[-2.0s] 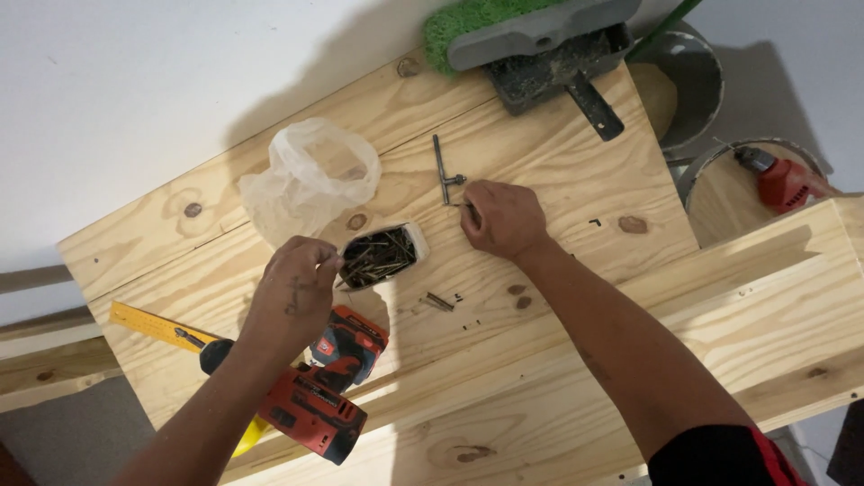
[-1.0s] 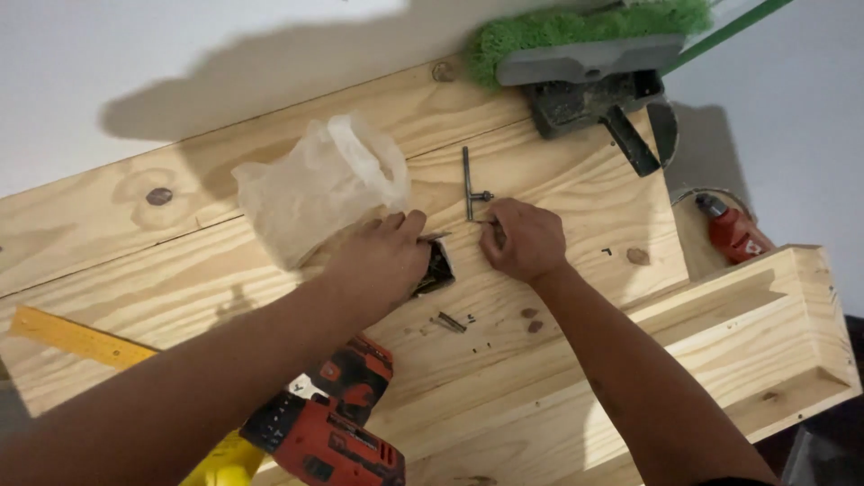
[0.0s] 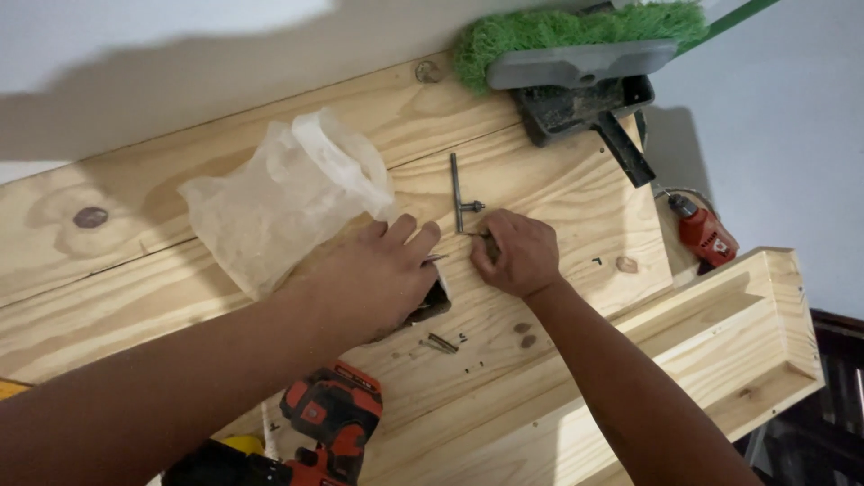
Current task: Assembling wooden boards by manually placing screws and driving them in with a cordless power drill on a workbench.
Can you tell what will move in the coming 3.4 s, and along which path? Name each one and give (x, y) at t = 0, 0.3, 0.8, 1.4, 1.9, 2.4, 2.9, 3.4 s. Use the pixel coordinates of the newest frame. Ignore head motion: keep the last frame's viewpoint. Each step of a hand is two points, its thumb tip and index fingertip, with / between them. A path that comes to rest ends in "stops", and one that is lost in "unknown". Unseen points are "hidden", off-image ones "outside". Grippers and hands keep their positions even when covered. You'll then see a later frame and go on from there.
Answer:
small cardboard screw box: (427, 297) (415, 303) (422, 298) (429, 297) (424, 293) (416, 291) (425, 298) (403, 299)
bunch of brass screws: (429, 300) (415, 309) hidden hidden (422, 293) (413, 292) (407, 299) (401, 304)
left hand: (425, 279)/(413, 270) (414, 276)/(409, 272) (398, 275)/(391, 280) (420, 280)/(411, 274) (402, 283)/(384, 285) (380, 294)/(367, 300) (380, 332)/(422, 287) (358, 301)/(408, 289)

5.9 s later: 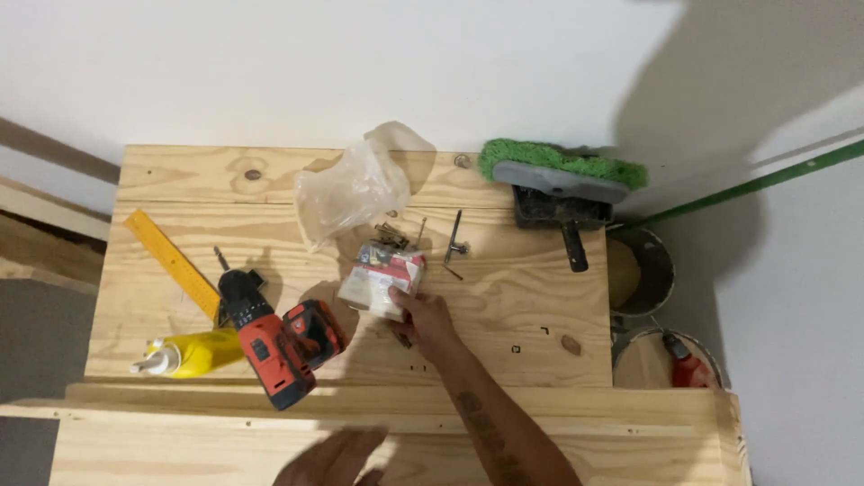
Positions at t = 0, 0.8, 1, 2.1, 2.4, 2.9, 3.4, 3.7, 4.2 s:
small cardboard screw box: (382, 279) (366, 222) (378, 231) (358, 216) (361, 211) (360, 217) (360, 217) (360, 217) (369, 212)
translucent plastic bag: (352, 192) (352, 192) (344, 166) (209, 201) stops
bunch of brass screws: (391, 238) (400, 217) (404, 222) (416, 220) stops
left hand: (389, 448)/(392, 412) (365, 239)/(358, 227) (376, 235)/(359, 208) (361, 243)/(359, 232) (381, 248)/(370, 231) (407, 245)/(404, 239) (421, 219)/(420, 205) (418, 217)/(410, 202) (397, 248)/(391, 246)
right hand: (387, 286)/(396, 299) (358, 253)/(362, 262) (364, 247)/(358, 263) (376, 278)/(382, 280) (454, 277)/(460, 269) (461, 274)/(466, 272) (464, 270)/(469, 271) stops

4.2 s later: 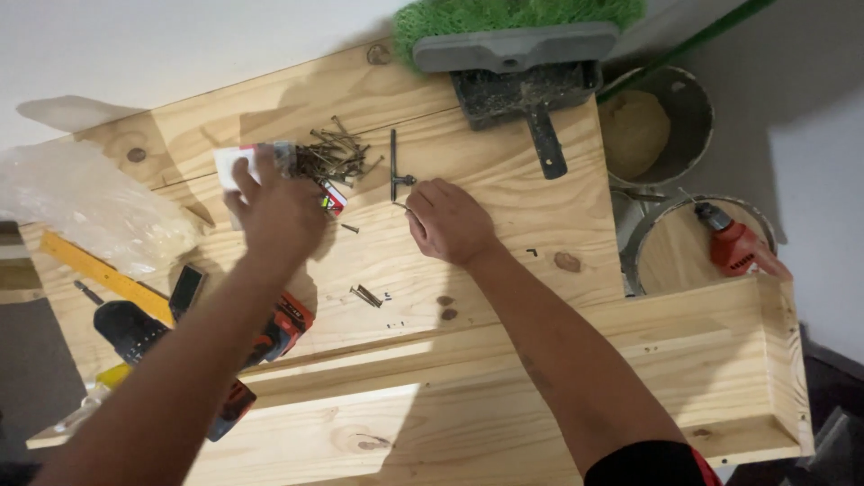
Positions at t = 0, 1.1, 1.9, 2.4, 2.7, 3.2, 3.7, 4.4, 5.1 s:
small cardboard screw box: (254, 170) (282, 193) (273, 177) (280, 178) (257, 170) (251, 165) (257, 165) (261, 163) (270, 164)
left hand: (314, 204)/(310, 200) (311, 141)/(312, 141) (287, 191)/(284, 170) (279, 181)/(282, 159) (295, 183)/(281, 170) (290, 184)/(283, 189) (298, 200)/(279, 177) (289, 182)/(280, 181) (307, 182)/(280, 176)

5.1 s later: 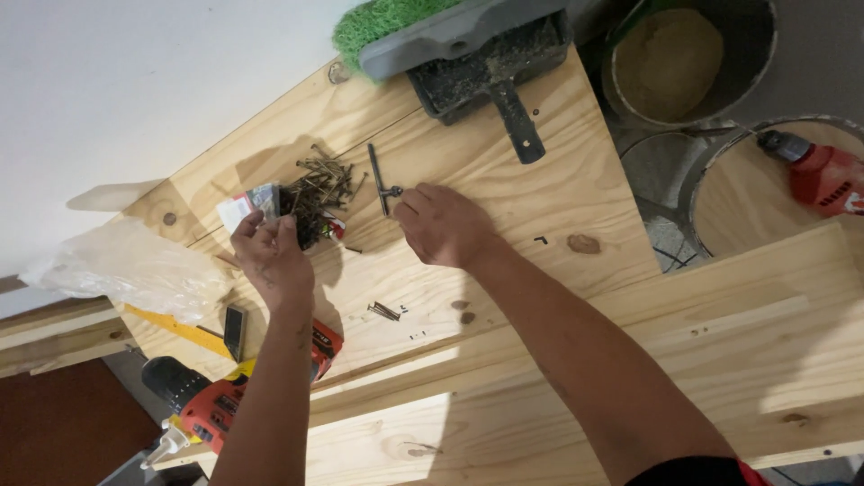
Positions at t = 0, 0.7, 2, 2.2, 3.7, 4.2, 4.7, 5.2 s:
small cardboard screw box: (255, 211) (276, 215) (266, 226) (254, 230) (251, 225) (265, 222) stops
long brass screw: hidden hidden hidden hidden hidden hidden (359, 248) (419, 282)
left hand: (294, 219)/(270, 218) (279, 225)/(261, 199) (265, 254)/(253, 241) (260, 254)/(254, 243) (276, 261)/(267, 249) (273, 258)/(279, 259) (296, 247)/(287, 241) (324, 327)/(317, 291)
right hand: (403, 222)/(410, 220) (403, 223)/(408, 219) (367, 232)/(372, 231) (285, 244)/(289, 236) (279, 246)/(288, 240) (278, 243)/(261, 232) (359, 255)/(346, 249) (404, 299)/(401, 289)

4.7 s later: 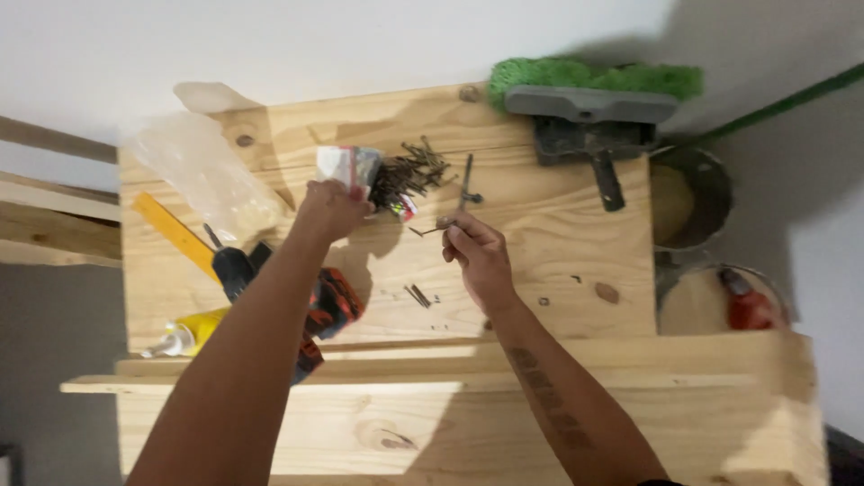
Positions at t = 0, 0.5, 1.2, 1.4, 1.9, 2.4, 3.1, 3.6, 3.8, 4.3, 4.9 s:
long brass screw: (473, 224) (473, 224) (473, 224) (473, 224) (458, 300) outside outside outside outside outside outside
long brass screw: (435, 229) (463, 280) (433, 292) stops
left hand: (371, 210)/(357, 203) (404, 276)/(404, 246) (407, 298)/(409, 282) (401, 313)/(403, 289) outside/(412, 468) outside/(352, 485) outside outside outside outside outside
right hand: (451, 230)/(441, 222) (462, 284)/(457, 277) (434, 280)/(442, 272) (464, 238)/(473, 218) (447, 310)/(449, 307) outside outside outside outside outside outside

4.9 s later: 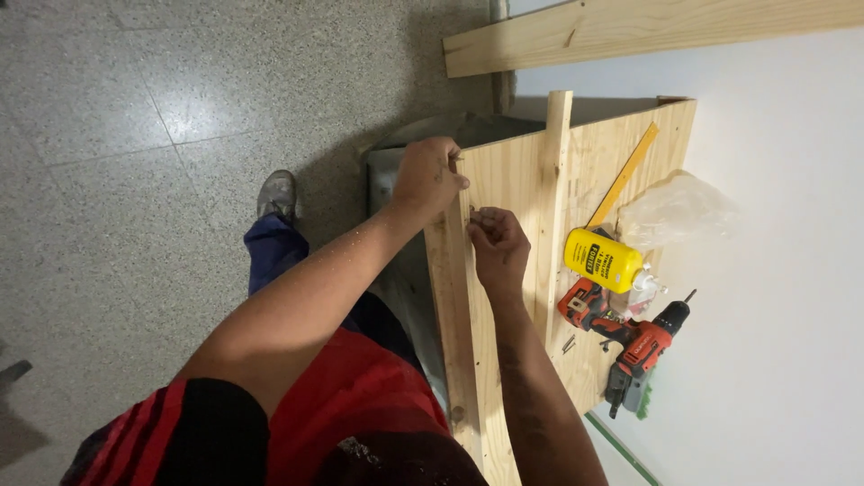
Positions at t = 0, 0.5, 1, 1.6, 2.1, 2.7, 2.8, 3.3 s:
orange and black cordless drill: (637, 342) (637, 342) (637, 342) (637, 342) (635, 346) (643, 402) (604, 374) (566, 308)
left hand: (468, 181)/(458, 157) (472, 181)/(457, 155) (468, 179)/(458, 155) (464, 179)/(460, 165) (458, 189)/(465, 167) (475, 240)/(489, 212) (477, 233)/(485, 214) (474, 222)/(472, 219)
right hand: (468, 227)/(481, 213) (482, 229)/(488, 225) (482, 226)/(485, 226) (555, 329)/(566, 328) (612, 326)/(635, 327) (605, 389)/(627, 333) (572, 361)/(563, 348) (533, 307)/(534, 362)

